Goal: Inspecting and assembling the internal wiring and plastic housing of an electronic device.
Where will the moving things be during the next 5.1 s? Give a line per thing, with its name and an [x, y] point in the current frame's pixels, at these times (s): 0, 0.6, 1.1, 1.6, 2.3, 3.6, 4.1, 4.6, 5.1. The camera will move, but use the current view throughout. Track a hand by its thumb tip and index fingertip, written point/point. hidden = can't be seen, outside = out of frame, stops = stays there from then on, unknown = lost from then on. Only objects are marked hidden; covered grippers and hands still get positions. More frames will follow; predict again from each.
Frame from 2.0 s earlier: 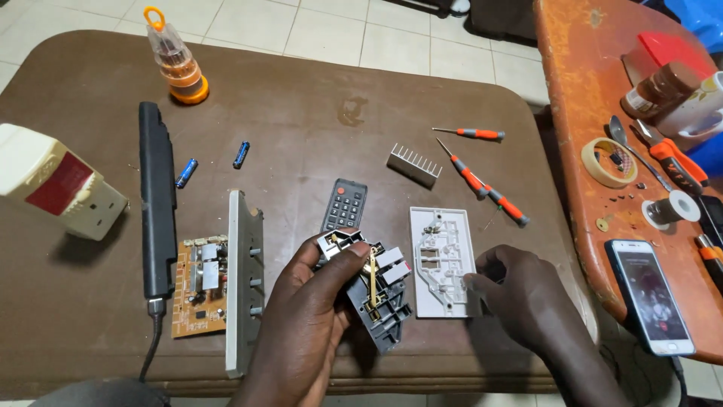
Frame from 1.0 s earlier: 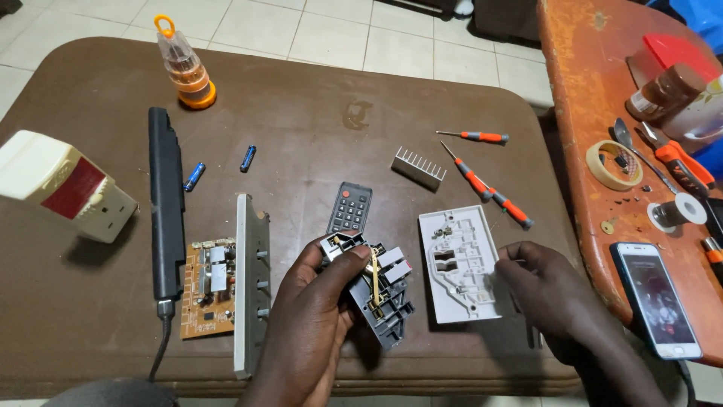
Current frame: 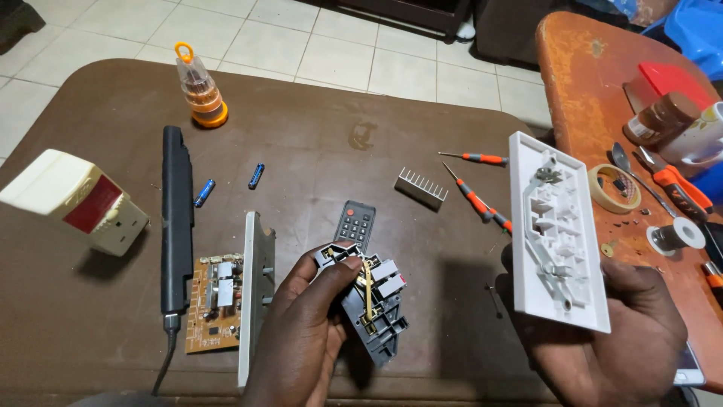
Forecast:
white plastic socket faceplate: [557, 232] [540, 255] [476, 277] [429, 281] [419, 298] [414, 299] [412, 299] [417, 300] [420, 298]
dark grey socket mechanism with brass contacts: [368, 300] [379, 304] [397, 308] [391, 308] hidden hidden hidden hidden hidden
left hand: [357, 255]/[359, 242] [352, 263]/[360, 252] [365, 287]/[357, 261] [381, 313]/[377, 270] [374, 295]/[378, 248] [367, 282]/[383, 237] [363, 284]/[383, 243] [362, 295]/[385, 257] [359, 278]/[388, 238]
right hand: [618, 243]/[542, 203] [611, 239]/[522, 196] [487, 298]/[453, 236] [425, 352]/[453, 249] [408, 363]/[438, 257] [405, 368]/[426, 267] [404, 369]/[422, 271] [403, 370]/[419, 272] [412, 367]/[423, 274]

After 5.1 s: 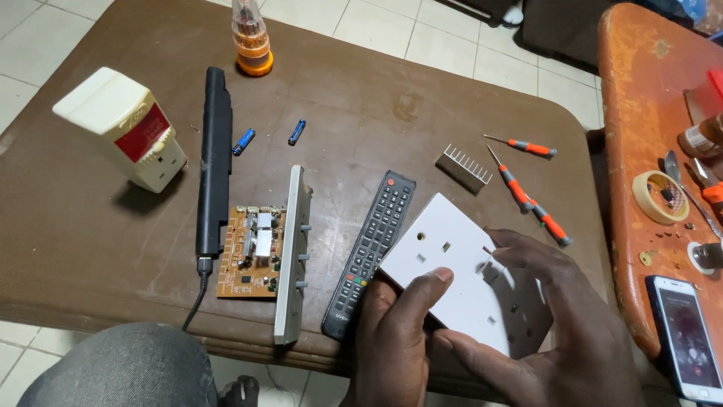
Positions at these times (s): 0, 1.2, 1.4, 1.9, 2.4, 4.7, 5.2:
white plastic socket faceplate: [472, 278] [482, 280] [478, 284] [491, 283] [516, 259] [581, 251] [595, 255]
dark grey socket mechanism with brass contacts: hidden hidden hidden [454, 320] [477, 286] [524, 286] [527, 292]
left hand: [417, 248]/[444, 213] [423, 247]/[462, 218] [423, 245]/[464, 218] [419, 248]/[466, 224] [454, 271]/[475, 232] [479, 255]/[505, 233] [489, 269]/[504, 238]
right hand: [449, 346]/[476, 255] [466, 341]/[488, 259] [470, 341]/[493, 259] [486, 335]/[507, 255] [535, 325]/[527, 247] [634, 322]/[558, 232] [666, 336]/[596, 242]

